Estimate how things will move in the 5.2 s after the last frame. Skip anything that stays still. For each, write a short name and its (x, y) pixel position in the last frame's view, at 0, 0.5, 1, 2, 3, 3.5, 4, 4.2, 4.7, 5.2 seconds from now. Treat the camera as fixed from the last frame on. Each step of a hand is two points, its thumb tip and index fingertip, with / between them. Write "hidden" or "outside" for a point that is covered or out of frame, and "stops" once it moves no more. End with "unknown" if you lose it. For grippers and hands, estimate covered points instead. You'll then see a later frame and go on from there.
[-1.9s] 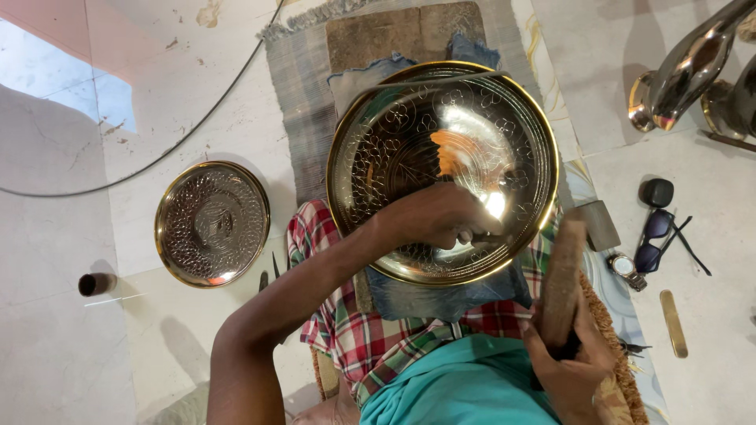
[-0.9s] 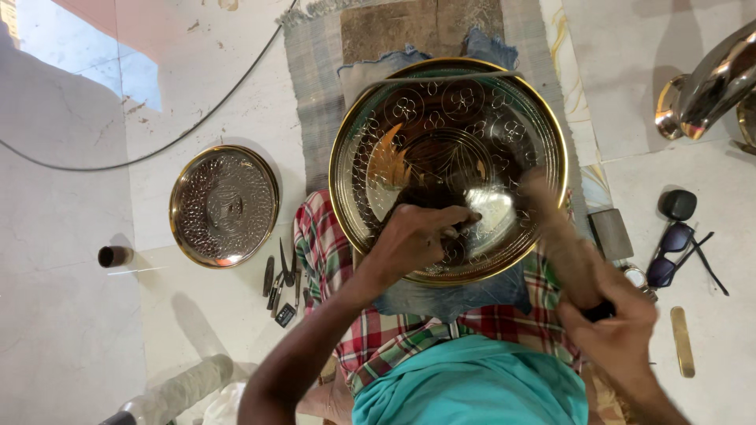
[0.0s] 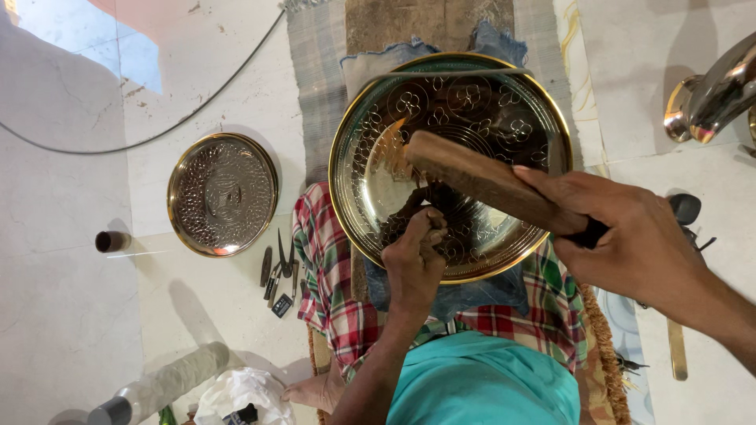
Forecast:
wooden mallet stick: (502, 187) (531, 222) (531, 277) (532, 270) (472, 199) (504, 231) (527, 263) (537, 278) (533, 303) (535, 258)
small metal engraving chisel: (430, 217) (456, 220) (474, 237) (470, 229) (422, 228) (442, 232) (463, 236) (470, 238) (481, 250) (454, 221)
left hand: (432, 247)/(435, 213) (434, 236)/(467, 212) (443, 241)/(487, 230) (439, 233)/(483, 229) (428, 254)/(427, 225) (431, 260)/(434, 234) (439, 242)/(464, 226) (439, 248)/(475, 232) (456, 246)/(489, 249) (431, 241)/(460, 210)
right hand: (561, 249)/(523, 169) (566, 278)/(550, 222) (538, 331)/(560, 282) (548, 319)/(569, 274) (548, 247)/(489, 179) (574, 275)/(519, 211) (573, 314)/(576, 253) (554, 332)/(570, 275) (532, 355)/(555, 309) (540, 314)/(559, 259)

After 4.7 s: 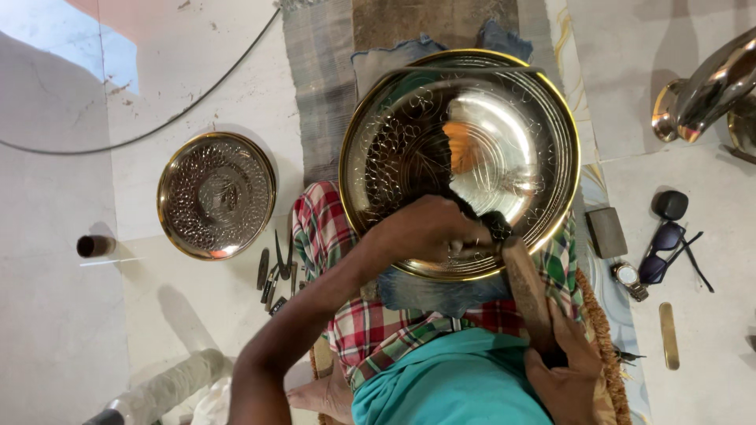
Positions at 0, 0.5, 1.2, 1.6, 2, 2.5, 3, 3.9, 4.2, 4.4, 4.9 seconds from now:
wooden mallet stick: (530, 299) (535, 254) (515, 205) (513, 216) (487, 198) (486, 200) (485, 206) (523, 201) (527, 247) (528, 273) (534, 309)
small metal engraving chisel: (482, 248) (456, 219) (434, 225) (418, 228) (421, 227) (421, 233) (420, 233) (445, 229) (448, 234) (463, 238) (480, 255)
left hand: (456, 244)/(490, 246) (433, 239)/(462, 208) (423, 249)/(433, 214) (422, 246)/(421, 232) (421, 255)/(424, 227) (420, 258)/(419, 222) (422, 252)/(420, 230) (426, 255)/(442, 220) (429, 253)/(455, 230) (442, 253)/(481, 235) (456, 257)/(476, 258)
right hand: (531, 350)/(552, 305) (540, 310)/(558, 254) (569, 265)/(532, 199) (591, 250)/(528, 189) (554, 243)/(498, 172) (553, 241)/(490, 178) (555, 242)/(493, 183) (564, 265)/(537, 200) (573, 292)/(566, 235) (551, 323)/(561, 279) (537, 362)/(557, 315)

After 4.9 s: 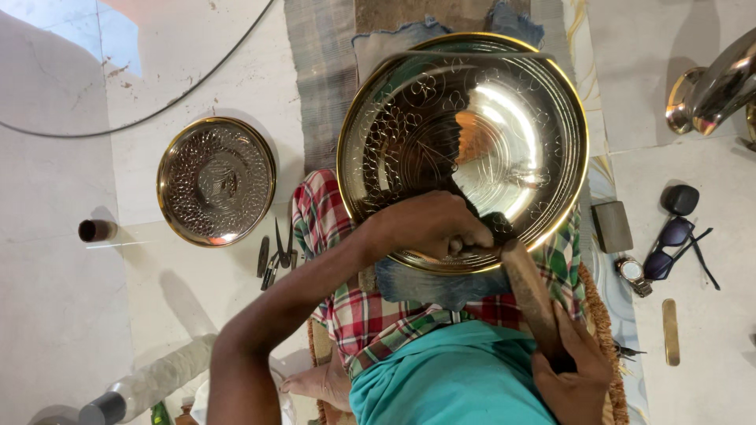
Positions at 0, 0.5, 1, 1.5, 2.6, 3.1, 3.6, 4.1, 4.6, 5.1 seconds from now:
wooden mallet stick: (535, 302) (526, 250) (513, 196) (487, 178) (484, 198) (495, 194) (522, 216) (563, 247) (562, 312) (553, 312)
small metal engraving chisel: (482, 247) (441, 216) (438, 220) (420, 222) (416, 234) (419, 233) (439, 232) (474, 233) (486, 244) (447, 215)
left hand: (458, 248)/(477, 250) (422, 229)/(441, 201) (421, 240)/(434, 205) (426, 251)/(425, 220) (424, 245)/(419, 230) (424, 254)/(427, 235) (441, 252)/(447, 230) (455, 243)/(479, 233) (463, 254)/(492, 245) (439, 221)/(454, 198)
right hand: (536, 355)/(558, 308) (536, 307)/(548, 251) (564, 246)/(539, 182) (558, 232)/(503, 165) (542, 234)/(477, 170) (543, 231)/(458, 176) (575, 248)/(516, 192) (578, 314)/(578, 261) (553, 362)/(577, 313) (539, 357)/(568, 310)

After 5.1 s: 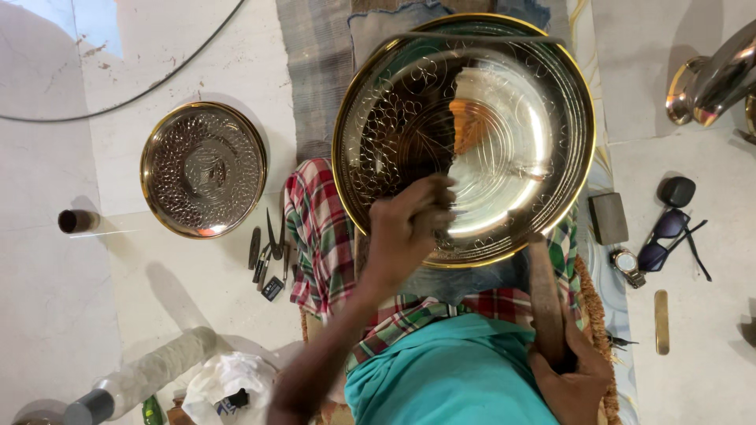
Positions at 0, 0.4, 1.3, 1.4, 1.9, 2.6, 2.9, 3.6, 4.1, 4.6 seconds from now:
wooden mallet stick: (547, 302) (501, 230) (501, 180) (526, 207) (536, 307) (525, 301) (526, 280) (483, 195) (487, 174) (522, 201)
small metal engraving chisel: (444, 207) (423, 220) (416, 216) (448, 218) (483, 239) (482, 251) (466, 232) (422, 219) (429, 218) (453, 215)
left hand: (435, 213)/(452, 189) (419, 237)/(422, 211) (413, 225)/(415, 205) (441, 221)/(455, 219) (458, 245)/(490, 237) (465, 255)/(488, 252) (442, 240)/(478, 232) (422, 231)/(426, 218) (426, 233)/(436, 226) (438, 244)/(458, 217)
right hand: (533, 347)/(562, 300) (530, 287)/(532, 227) (533, 246)/(522, 175) (528, 275)/(543, 209) (528, 353)/(558, 303) (530, 346)/(556, 308) (533, 335)/(552, 285) (530, 252)/(512, 182) (554, 231)/(504, 162) (561, 257)/(540, 185)

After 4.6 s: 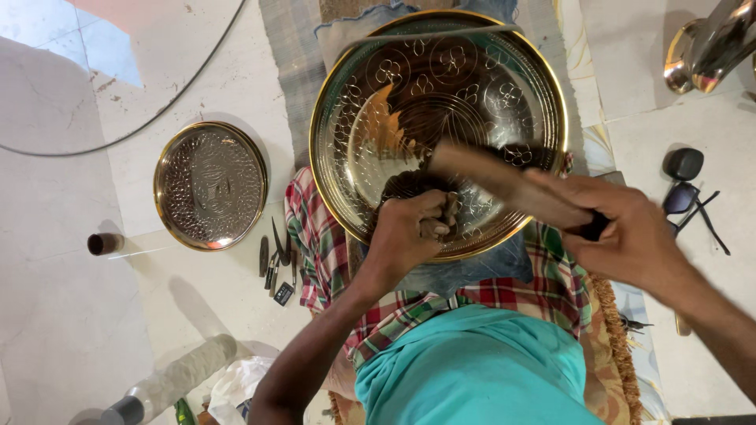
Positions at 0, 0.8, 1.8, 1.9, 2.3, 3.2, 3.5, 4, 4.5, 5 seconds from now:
wooden mallet stick: (516, 189) (568, 291) (566, 304) (566, 303) (560, 287) (587, 259) (606, 268) (608, 271) (604, 272) (617, 269)
small metal engraving chisel: (449, 209) (488, 234) (499, 235) (501, 234) (496, 234) (391, 247) hidden hidden hidden hidden
left hand: (436, 239)/(453, 210) (464, 242)/(483, 236) (474, 237)/(515, 229) (469, 235)/(512, 229) (469, 237)/(487, 233) (406, 236)/(407, 225) (430, 278)/(406, 245) (505, 338)/(511, 288) (517, 333)/(541, 282) (527, 406)/(525, 398)
right hand: (562, 242)/(532, 171) (560, 338)/(583, 289) (555, 348)/(584, 301) (554, 347)/(583, 300) (557, 325)/(585, 297) (552, 296)/(566, 261) (575, 287)/(584, 261) (578, 287)/(585, 271) (577, 286)/(585, 260) (586, 286)/(593, 264)

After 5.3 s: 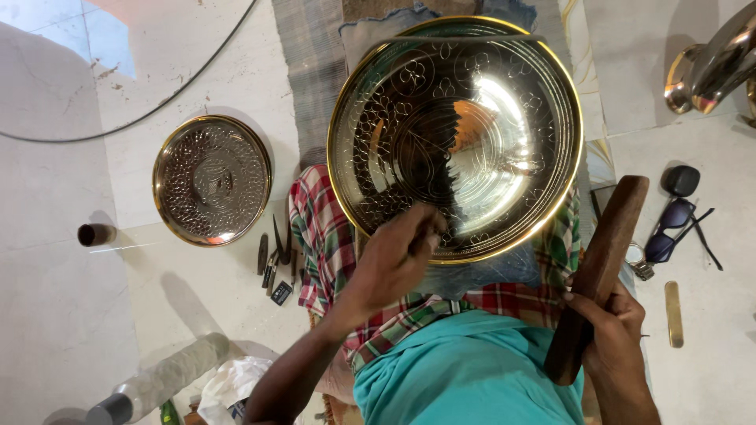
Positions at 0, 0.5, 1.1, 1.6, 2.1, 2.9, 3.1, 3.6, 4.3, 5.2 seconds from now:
wooden mallet stick: (597, 279) (571, 299) (494, 210) (550, 183) (497, 175) (569, 250) (605, 268) (546, 299) (555, 295) (508, 196)
small metal engraving chisel: hidden (440, 222) (422, 223) (419, 239) (433, 217) (477, 231) (482, 238) (489, 245) (489, 241) (430, 220)
left hand: (434, 242)/(439, 232) (442, 228)/(444, 205) (423, 252)/(427, 222) (428, 241)/(425, 234) (434, 236)/(441, 223) (464, 248)/(477, 233) (466, 250)/(487, 234) (467, 249)/(487, 240) (461, 236)/(503, 234) (431, 229)/(434, 223)
right hand: (569, 297)/(576, 276) (546, 325)/(562, 304) (539, 268)/(526, 192) (561, 225)/(473, 180) (564, 220)/(516, 162) (564, 309)/(578, 245) (569, 318)/(589, 274) (548, 345)/(578, 296) (556, 333)/(584, 300) (562, 235)/(510, 170)

